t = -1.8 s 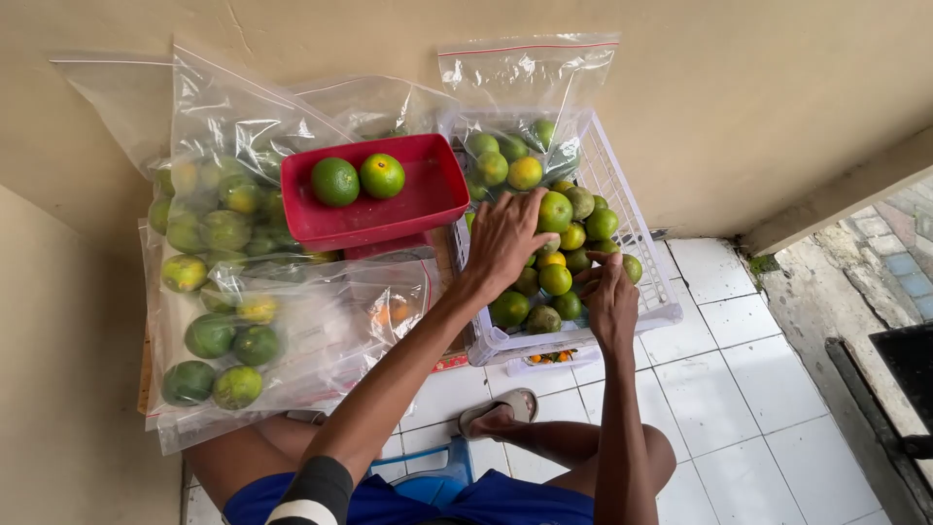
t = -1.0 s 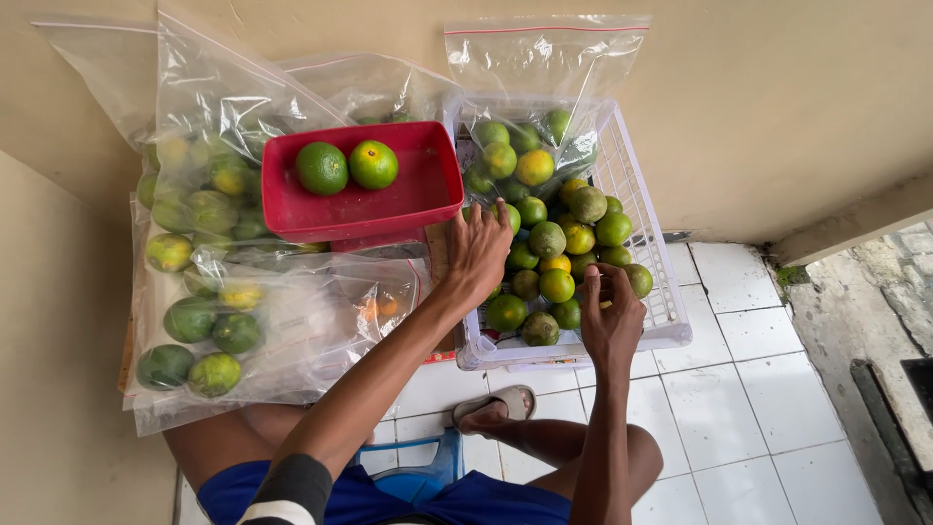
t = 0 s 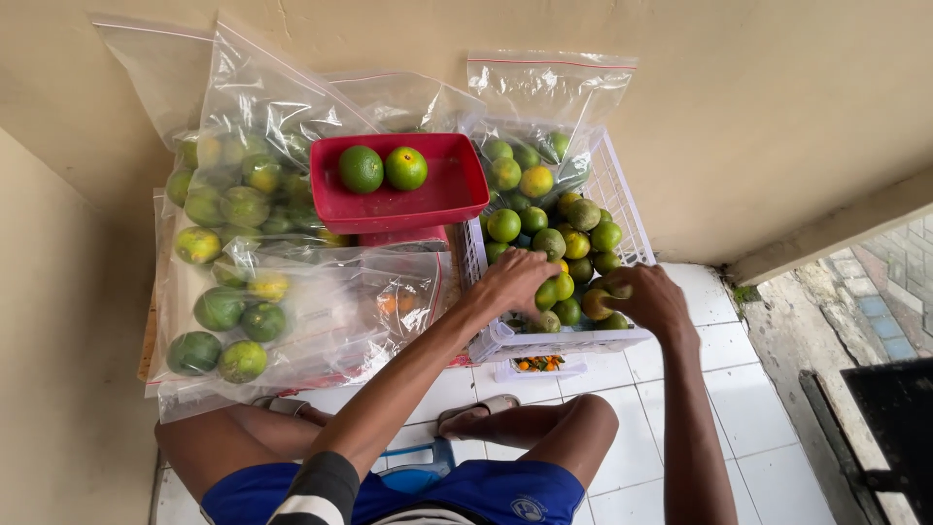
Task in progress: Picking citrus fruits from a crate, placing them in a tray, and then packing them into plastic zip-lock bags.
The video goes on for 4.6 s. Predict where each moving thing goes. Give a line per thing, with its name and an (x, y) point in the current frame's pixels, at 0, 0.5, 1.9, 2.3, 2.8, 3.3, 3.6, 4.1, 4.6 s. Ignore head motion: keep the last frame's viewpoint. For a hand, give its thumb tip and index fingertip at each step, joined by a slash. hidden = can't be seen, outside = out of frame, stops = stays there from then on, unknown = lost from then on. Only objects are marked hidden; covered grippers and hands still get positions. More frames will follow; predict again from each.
large green citrus fruit: (542, 292) (557, 278) (559, 233) (564, 238) (550, 235) stops
dark green citrus fruit: hidden hidden (611, 270) (617, 275) (595, 262) (593, 262) (603, 267) (599, 275) (603, 265)
left hand: (540, 325)/(555, 281) (558, 298)/(570, 244) (559, 227)/(570, 212) (571, 244)/(573, 219) (547, 227)/(550, 217) (572, 263)/(558, 202) (554, 267)/(548, 199) (542, 226)/(553, 252) (558, 237)/(553, 213)
right hand: (598, 303)/(604, 284) (561, 324)/(576, 298) (642, 261)/(605, 267) (649, 267)/(608, 276) (615, 254)/(604, 251) (572, 274)/(605, 245) (579, 273)/(616, 252) (628, 268)/(600, 270) (617, 258)/(609, 251)

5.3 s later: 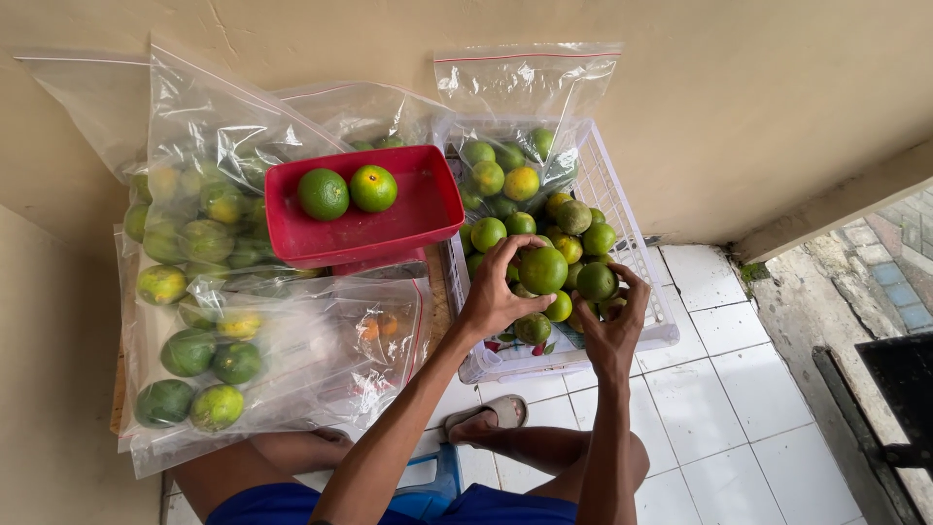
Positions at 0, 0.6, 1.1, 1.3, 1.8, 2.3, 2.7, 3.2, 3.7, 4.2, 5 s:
large green citrus fruit: (542, 270) (541, 259) (547, 258) (486, 175) (425, 174) stops
dark green citrus fruit: (595, 281) (594, 283) (587, 284) (582, 286) (586, 285) (586, 288) (592, 289) (576, 284) (545, 294) hidden hidden
left hand: (555, 295)/(544, 240) (563, 284)/(545, 230) (557, 292)/(551, 227) (502, 215)/(488, 137) (421, 203)/(429, 163) (419, 199)/(427, 158) (452, 192)/(473, 165) (575, 302)/(572, 264) (559, 312)/(539, 273) (499, 317)/(497, 329) (535, 280)/(556, 269)
right hand: (576, 292)/(611, 266) (604, 274)/(619, 252) (593, 274)/(593, 262) (588, 278)/(590, 265) (585, 280)/(589, 265) (586, 281)/(590, 266) (592, 284)/(601, 269) (561, 300)/(591, 268) (579, 302)/(587, 260) (618, 305)/(613, 278) (615, 307)/(617, 286)

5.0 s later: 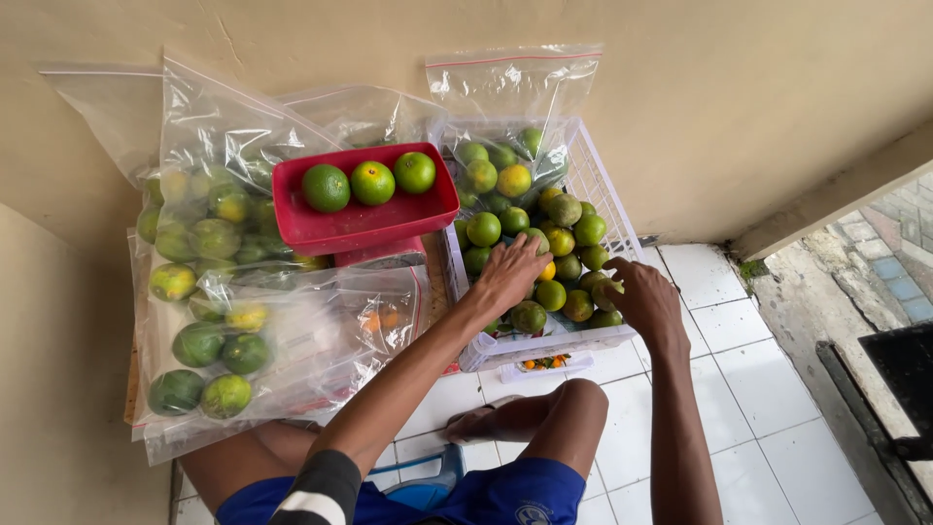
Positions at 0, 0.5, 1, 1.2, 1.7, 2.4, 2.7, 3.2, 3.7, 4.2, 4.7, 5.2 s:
yellow citrus fruit: (545, 270) (545, 270) (545, 270) (545, 270) (545, 270) (560, 264) (583, 237) (539, 231) (535, 234) (539, 236) (528, 233) (548, 234)
olive-brown citrus fruit: (606, 293) (608, 293) (607, 293) (606, 292) (607, 290) (606, 287) (612, 263) (593, 269) (583, 263) (593, 269) (591, 261) (598, 266)
left hand: (527, 269)/(546, 258) (542, 265)/(542, 266) (553, 249)/(550, 253) (551, 254)/(546, 261) (542, 270)/(540, 262) (564, 276)/(547, 252) (592, 258)/(567, 225) (537, 229)/(545, 217) (544, 248)/(532, 210) (549, 250)/(533, 212) (528, 226)/(530, 231) (555, 251)/(542, 223)
right hand: (603, 291)/(605, 271) (613, 311)/(624, 285) (599, 310)/(614, 284) (596, 306)/(614, 285) (597, 304)/(617, 283) (599, 302)/(616, 275) (594, 277)/(639, 254) (622, 264)/(582, 280) (561, 269)/(608, 261) (604, 267)/(605, 264) (568, 265)/(617, 257) (594, 264)/(601, 262)

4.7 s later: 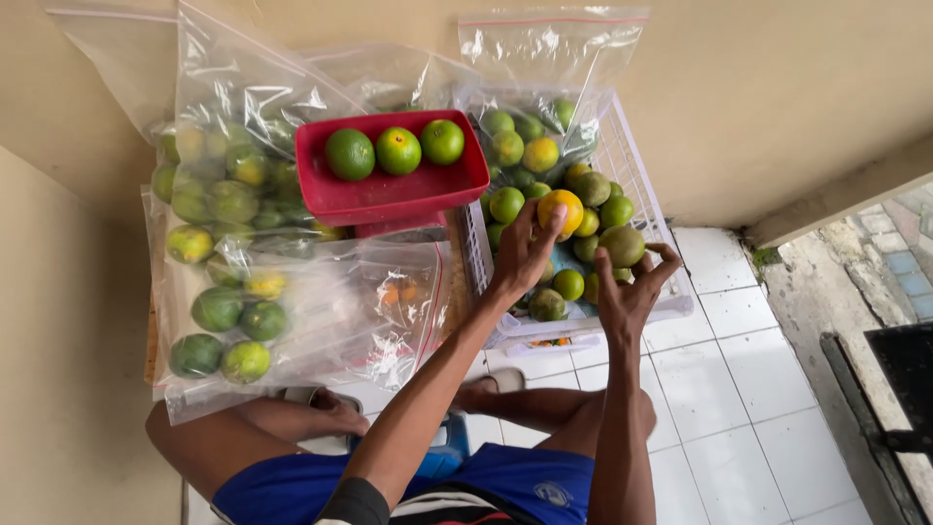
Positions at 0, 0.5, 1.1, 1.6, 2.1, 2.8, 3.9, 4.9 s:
yellow citrus fruit: (560, 213) (581, 216) (571, 213) (575, 215) (572, 214) (579, 250) (327, 153) (347, 192)
olive-brown citrus fruit: (621, 245) (627, 251) (625, 246) (608, 250) (610, 256) (619, 255) (592, 257) (588, 259)
left hand: (561, 206)/(560, 210) (587, 234)/(573, 203) (577, 223)/(561, 209) (583, 225)/(565, 202) (585, 233)/(557, 196) (597, 247)/(583, 238) (354, 176)/(308, 139) (380, 203)/(340, 151)
right hand: (596, 248)/(648, 243) (624, 249)/(630, 247) (624, 250)/(647, 232) (587, 263)/(635, 244) (588, 264)/(633, 242) (633, 244)/(621, 258) (570, 265)/(617, 254) (566, 266)/(614, 253)

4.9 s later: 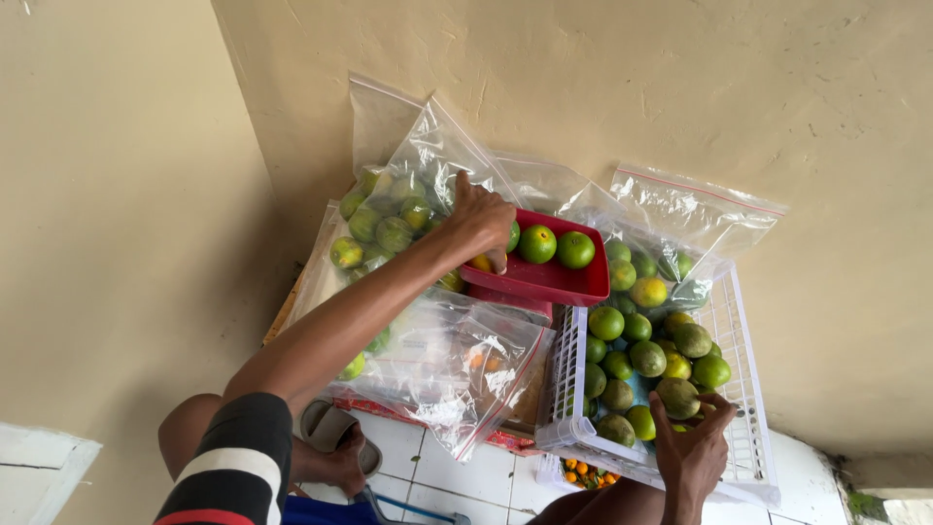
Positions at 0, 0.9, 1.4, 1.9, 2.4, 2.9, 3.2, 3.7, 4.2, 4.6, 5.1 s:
yellow citrus fruit: (483, 260) (528, 268) stops
olive-brown citrus fruit: (675, 398) (699, 407) (721, 395) hidden hidden hidden hidden hidden hidden hidden hidden
dull green citrus fruit: hidden hidden hidden hidden hidden hidden hidden hidden (660, 329) (654, 358) (653, 350)
yellow-green citrus fruit: hidden hidden hidden hidden hidden hidden hidden hidden (666, 372) (681, 400) (709, 402)
left hand: (506, 278)/(490, 228) (577, 462)/(563, 435) (534, 457)/(525, 445) (531, 465)/(524, 455) (521, 468)/(515, 459) (551, 454)/(544, 440) (618, 415)/(615, 399) (628, 338)/(653, 322) (656, 352)/(665, 313) (667, 384)/(671, 328) (645, 340)/(651, 379)
right hand: (651, 397)/(703, 403) (716, 405)/(712, 397) (742, 393)/(724, 387) (651, 397)/(682, 400) (641, 385)/(668, 336) (612, 362)/(645, 392) (660, 362)/(664, 392) (688, 380)/(673, 354) (649, 397)/(679, 360) (657, 416)/(693, 380) (752, 408)/(689, 400)

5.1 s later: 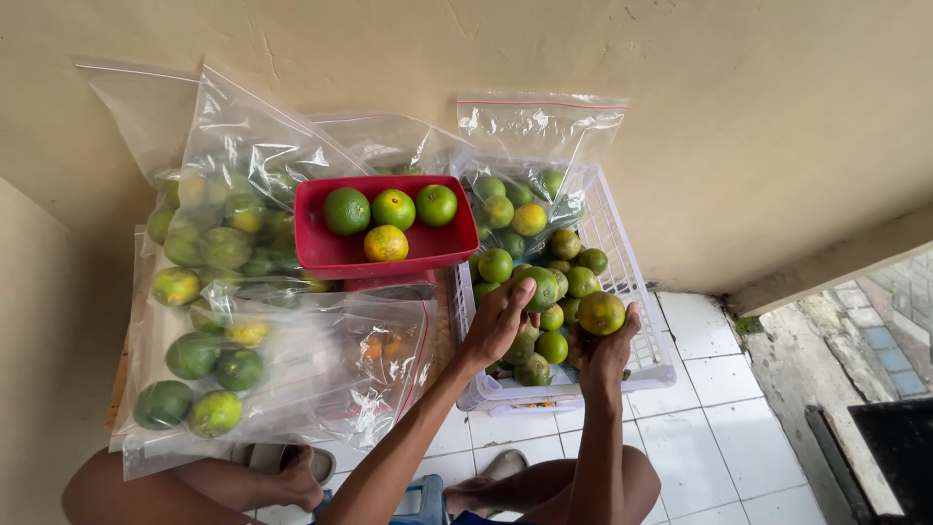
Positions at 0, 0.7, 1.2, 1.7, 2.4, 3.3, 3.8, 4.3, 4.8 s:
yellow-green citrus fruit: (601, 314) (578, 304) (594, 316) (594, 312) (589, 311) (603, 306) (588, 308) (569, 303) (495, 273)
left hand: (524, 281)/(541, 315) (557, 314)/(539, 263) (554, 315)/(540, 261) (533, 292)/(536, 273) (534, 314)/(531, 250) (525, 309)/(546, 269) (510, 306)/(537, 280) (586, 333)/(567, 275) (493, 316)/(509, 239)
right hand: (636, 308)/(584, 317) (561, 313)/(597, 283) (571, 314)/(606, 293) (611, 315)/(610, 285) (564, 318)/(607, 292) (617, 310)/(623, 291) (569, 330)/(599, 290) (559, 330)/(605, 297) (550, 334)/(614, 288)

